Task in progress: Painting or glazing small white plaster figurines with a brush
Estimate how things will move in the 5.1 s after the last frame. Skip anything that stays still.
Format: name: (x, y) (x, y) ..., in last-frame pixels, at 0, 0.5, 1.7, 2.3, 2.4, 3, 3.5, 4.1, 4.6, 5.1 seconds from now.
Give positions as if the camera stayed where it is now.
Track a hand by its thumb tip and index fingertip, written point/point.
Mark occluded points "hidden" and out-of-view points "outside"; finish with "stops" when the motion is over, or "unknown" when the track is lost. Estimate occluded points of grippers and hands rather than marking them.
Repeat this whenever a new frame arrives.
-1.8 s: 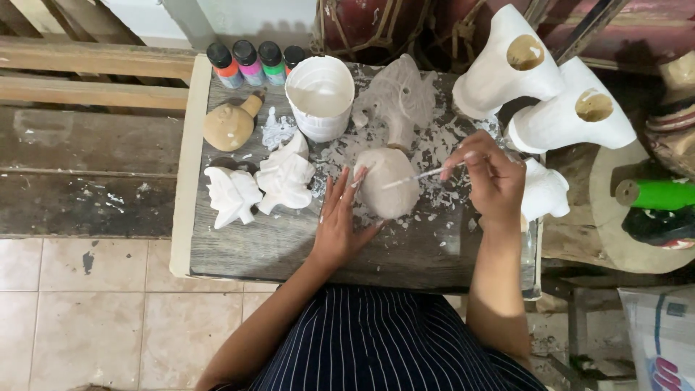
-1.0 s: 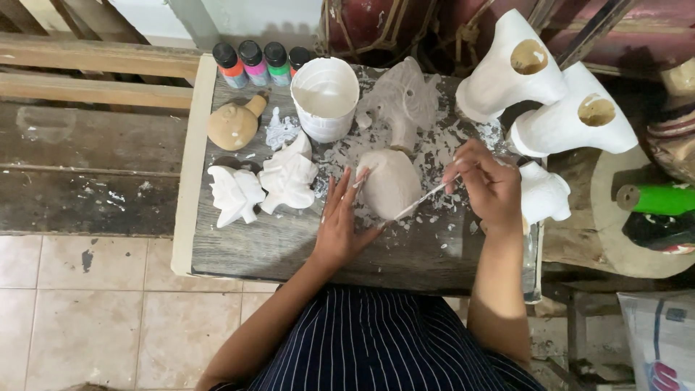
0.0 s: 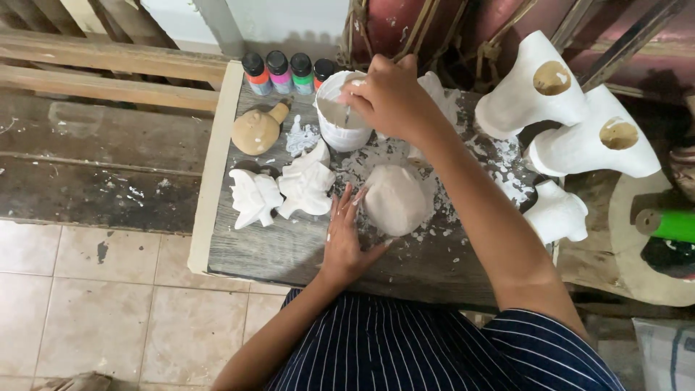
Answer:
thin paintbrush: (350, 106) (410, 107) (450, 210) (449, 209) (452, 204) (447, 210) (439, 179) (445, 194) (445, 209) (449, 212)
right hand: (348, 97)/(344, 97) (462, 80)/(443, 89) (507, 183)/(485, 194) (504, 177)/(482, 192) (508, 176)/(485, 187) (508, 174)/(487, 187) (493, 152)/(471, 164) (497, 162)/(476, 174) (489, 175)/(471, 191) (505, 176)/(480, 193)

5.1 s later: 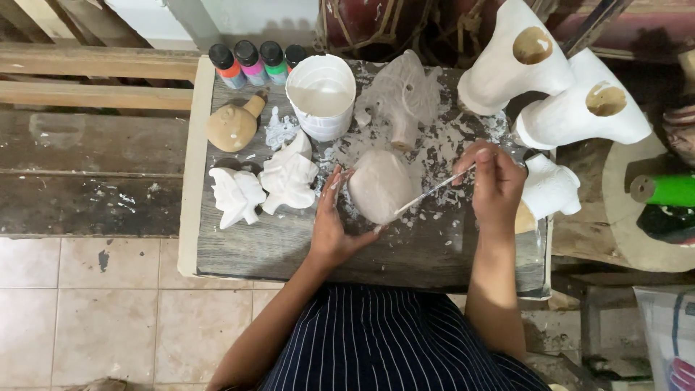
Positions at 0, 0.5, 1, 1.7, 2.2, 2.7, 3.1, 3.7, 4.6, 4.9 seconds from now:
thin paintbrush: (431, 192) (433, 191) (433, 184) (432, 191) (425, 204) (433, 178) (425, 190) (428, 199) (419, 153) (436, 176)
right hand: (486, 150)/(462, 170) (484, 147)/(462, 168) (484, 141)/(461, 158) (486, 165)/(460, 179) (464, 177)/(445, 191) (489, 145)/(465, 159) (482, 141)/(462, 161) (482, 159)/(458, 180) (476, 120)/(453, 131) (489, 137)/(466, 156)

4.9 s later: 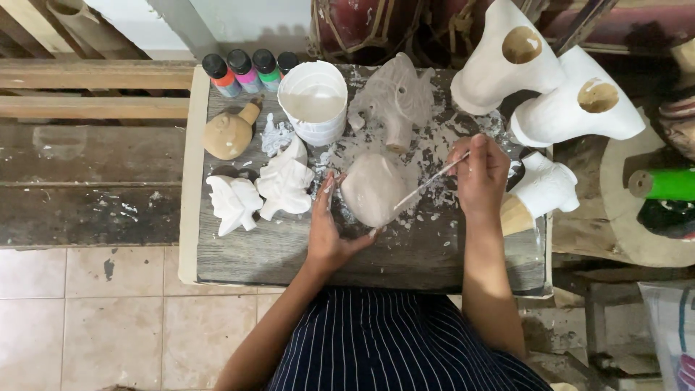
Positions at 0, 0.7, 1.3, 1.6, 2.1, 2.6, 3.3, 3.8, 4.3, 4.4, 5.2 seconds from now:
thin paintbrush: (432, 179) (437, 177) (391, 71) (325, 84) (330, 88) (441, 173) (432, 201) (425, 177) (427, 171) (421, 164) (428, 172)
left hand: (376, 238)/(336, 179) (379, 236)/(335, 179) (376, 234)/(322, 174) (376, 237)/(326, 178) (374, 238)/(329, 176) (375, 238)/(340, 177) stops
right hand: (484, 139)/(462, 158) (493, 140)/(472, 156) (444, 44)/(422, 52) (332, 66)/(325, 65) (346, 58)/(342, 65) (511, 145)/(482, 155) (491, 174)/(464, 186) (485, 148)/(460, 161) (486, 145)/(461, 157) (480, 136)/(457, 152) (485, 149)/(462, 162)

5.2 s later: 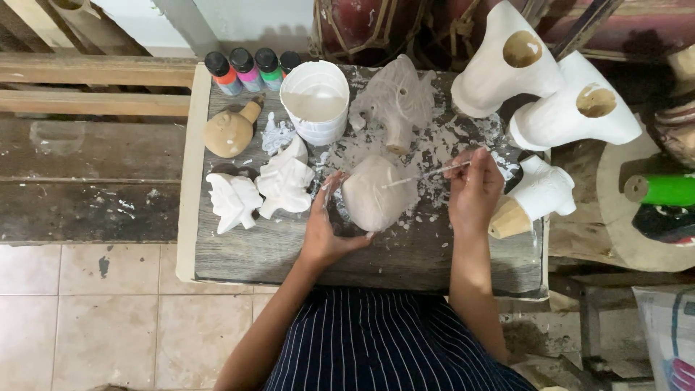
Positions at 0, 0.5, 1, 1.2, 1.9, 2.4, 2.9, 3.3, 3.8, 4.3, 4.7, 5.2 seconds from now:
thin paintbrush: (427, 174) (433, 174) (435, 193) (428, 174) (423, 170) (432, 176) (439, 195) (429, 195) (426, 200) (420, 209) stops
right hand: (484, 152)/(461, 164) (487, 159)/(466, 167) (487, 182)/(470, 189) (481, 164)/(462, 170) (475, 155)/(458, 163) (485, 158)/(464, 165) (489, 171)/(471, 181) (484, 170)/(466, 179) (481, 177)/(463, 187) (481, 183)/(461, 193) (480, 186)/(462, 192) (476, 189)/(458, 194)

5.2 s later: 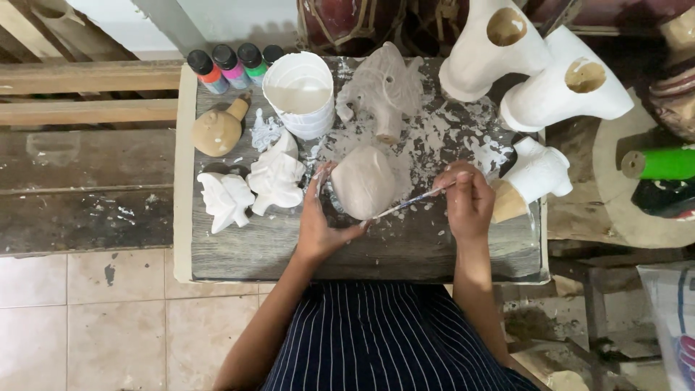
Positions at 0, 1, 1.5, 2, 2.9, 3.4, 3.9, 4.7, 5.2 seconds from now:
thin paintbrush: (415, 200) (402, 144) (425, 180) (405, 152) (413, 178) (410, 156) (422, 172) (425, 195) (408, 153)
right hand: (467, 173)/(450, 179) (453, 118)/(431, 130) (477, 153)/(457, 164) (459, 124)/(435, 136) (464, 147)/(444, 159) (463, 131)/(443, 142) (476, 146)/(455, 158) (478, 173)/(460, 184) (465, 136)/(436, 147)

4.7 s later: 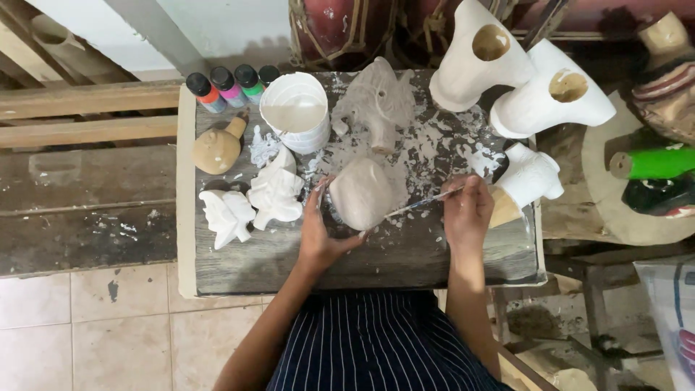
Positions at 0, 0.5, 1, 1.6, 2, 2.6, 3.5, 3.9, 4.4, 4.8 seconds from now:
thin paintbrush: (424, 202) (406, 162) (422, 175) (417, 169) (443, 187) (317, 92) (385, 116) (418, 177) (416, 175) (419, 165)
right hand: (475, 179)/(457, 190) (460, 145)/(433, 156) (479, 163)/(461, 172) (471, 159)/(449, 166) (508, 179)/(489, 185) (318, 89)/(319, 87) (453, 98)/(426, 108) (479, 165)/(458, 171) (471, 155)/(448, 167) (474, 151)/(455, 156)

